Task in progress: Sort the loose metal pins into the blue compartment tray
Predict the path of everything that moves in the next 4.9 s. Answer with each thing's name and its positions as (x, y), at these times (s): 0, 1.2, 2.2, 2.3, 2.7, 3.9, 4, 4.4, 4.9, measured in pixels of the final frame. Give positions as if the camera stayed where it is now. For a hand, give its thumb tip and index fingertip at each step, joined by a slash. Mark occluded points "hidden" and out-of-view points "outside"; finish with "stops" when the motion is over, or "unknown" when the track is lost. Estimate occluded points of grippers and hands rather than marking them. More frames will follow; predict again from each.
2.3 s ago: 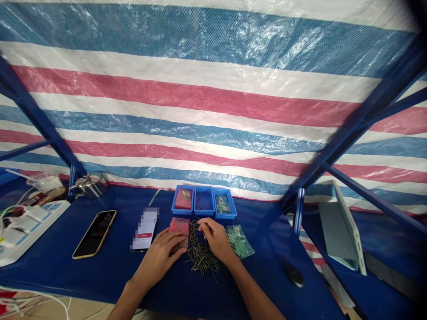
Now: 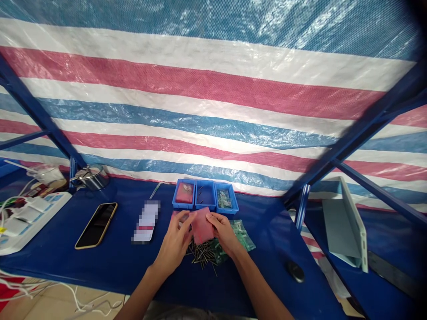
small pink plastic bag of parts: (202, 226) (196, 215) (184, 191) stops
small pink plastic bag of parts: (179, 226) (179, 226) (179, 226) (179, 226) (179, 226) (179, 226) (183, 228) (184, 229) (191, 230)
left hand: (190, 231)/(195, 216) (191, 220)/(189, 209) (182, 199)/(184, 194) (183, 199)/(184, 194) (186, 193)/(183, 182) (182, 220)/(176, 209) (183, 220)/(177, 210) (179, 220)/(179, 219) (185, 220)/(185, 216)
right hand: (207, 214)/(207, 225) (209, 213)/(206, 208) (208, 213)/(205, 211) (208, 213)/(205, 211) (207, 214)/(204, 212) (205, 217)/(200, 217) (204, 217)/(199, 218) (197, 225)/(193, 220) (198, 223)/(198, 216)

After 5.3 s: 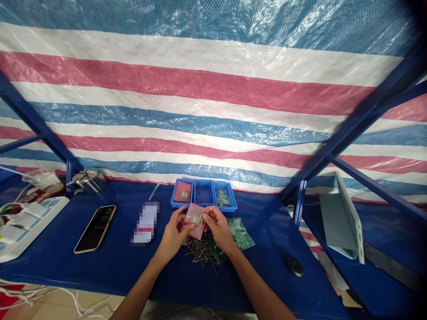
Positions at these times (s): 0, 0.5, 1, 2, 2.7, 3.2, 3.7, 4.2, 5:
small pink plastic bag of parts: (195, 220) (196, 217) (198, 218) (191, 220) (192, 218) (192, 220) (190, 213) (193, 209) (184, 191)
left hand: (193, 224)/(187, 207) (186, 214)/(191, 212) (187, 215)/(187, 209) (191, 220)/(192, 221) (184, 223)/(193, 216) (189, 220)/(187, 231) (191, 219)/(192, 219) (189, 208)/(188, 213) (189, 199)/(190, 194)
right hand: (205, 214)/(205, 214) (207, 216)/(200, 212) (208, 218)/(201, 215) (202, 218)/(202, 211) (204, 218)/(199, 220) (202, 218)/(202, 225) (202, 217)/(200, 218) stops

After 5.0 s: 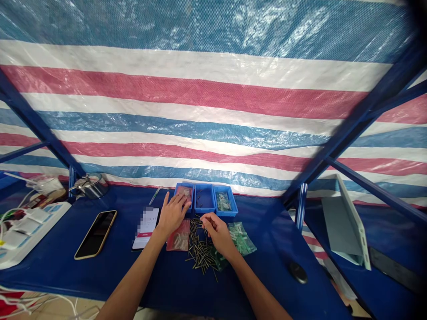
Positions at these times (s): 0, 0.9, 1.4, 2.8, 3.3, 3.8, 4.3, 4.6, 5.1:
small pink plastic bag of parts: (179, 236) (180, 232) (183, 228) (203, 219) (199, 226) (197, 223) (198, 223) (196, 222) (200, 221)
left hand: (190, 203)/(190, 198) (183, 228)/(176, 218) (182, 220)/(181, 214) (185, 219)/(185, 206) (192, 224)/(198, 223) (193, 224)/(195, 215) (193, 225)/(193, 221) (192, 221)/(185, 236) (185, 219)/(191, 229)
right hand: (204, 219)/(201, 221) (203, 221)/(200, 224) (195, 232)/(194, 226) (211, 214)/(213, 214) (205, 220)/(202, 221) (205, 219)/(205, 217) (206, 221)/(203, 220) (208, 217)/(206, 216) (204, 221)/(200, 223)

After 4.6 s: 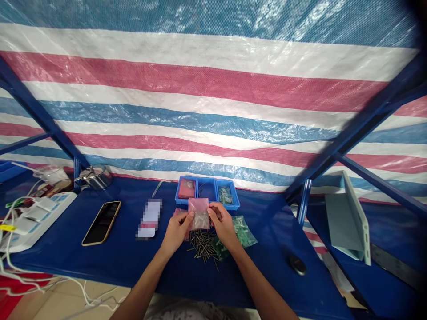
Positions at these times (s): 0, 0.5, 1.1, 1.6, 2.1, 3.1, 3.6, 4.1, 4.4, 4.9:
left hand: (194, 213)/(187, 227) (187, 211)/(193, 220) (195, 218)/(197, 218) (193, 212)/(194, 227) (196, 216)/(199, 211) (190, 213)/(191, 208) (198, 216)/(200, 213) (194, 214)/(197, 204) (191, 217)/(198, 207) (193, 216)/(198, 209)
right hand: (210, 210)/(207, 209) (206, 214)/(202, 215) (210, 208)/(206, 222) (206, 216)/(200, 213) (207, 211)/(203, 212) (203, 217)/(201, 219) (207, 210)/(206, 215) (209, 211)/(212, 203) (209, 211)/(208, 209) (212, 211)/(205, 210)

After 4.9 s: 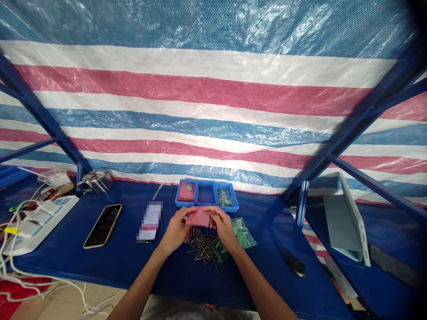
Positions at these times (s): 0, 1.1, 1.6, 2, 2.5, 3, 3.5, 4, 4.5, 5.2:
small pink plastic bag of parts: (199, 216) (187, 190) (187, 191) (187, 191) (187, 191) (187, 191) (187, 191) (187, 191) (187, 191) hidden
small pink plastic bag of parts: hidden (181, 228) (181, 228) (181, 228) (183, 226) (192, 230) (198, 227) (194, 219) (200, 221) (190, 194)
left hand: (193, 218)/(198, 211) (191, 197)/(195, 191) (187, 199)/(191, 191) (185, 234)/(185, 218) (182, 227)/(183, 227) (188, 216)/(191, 214) (190, 225)/(196, 220) (193, 218)/(196, 233) (190, 226)/(198, 216) (188, 195)/(188, 195)
right hand: (211, 213)/(205, 212) (208, 211)/(205, 212) (208, 213)/(203, 215) (206, 216)/(201, 217) (205, 217)/(201, 218) (198, 225)/(197, 225) (207, 213)/(203, 219) (201, 224)/(197, 216) (205, 215)/(208, 212) (207, 211)/(203, 212)

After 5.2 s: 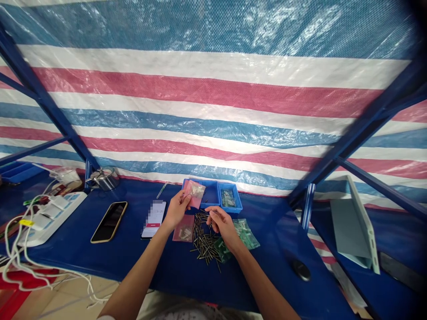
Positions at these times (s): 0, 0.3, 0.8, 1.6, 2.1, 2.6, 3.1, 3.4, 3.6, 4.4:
small pink plastic bag of parts: (183, 228) (183, 228) (183, 228) (183, 228) (181, 238) (184, 233) (184, 232) (182, 227) (181, 228) (190, 221)
left hand: (192, 195)/(191, 194) (188, 191)/(186, 184) (194, 196)/(195, 188) (195, 203)/(196, 193) (183, 251)/(185, 234) (188, 246)/(187, 236) (183, 247)/(188, 246) (182, 237)/(186, 237) (187, 241)/(188, 231) (179, 215)/(181, 219)
right hand: (211, 211)/(206, 211) (211, 210)/(207, 212) (210, 211)/(206, 215) (207, 215)/(203, 217) (206, 216)/(203, 218) (199, 225)/(198, 226) (201, 223)/(198, 227) (200, 226)/(197, 226) (199, 227)/(197, 226) (201, 222)/(199, 214)

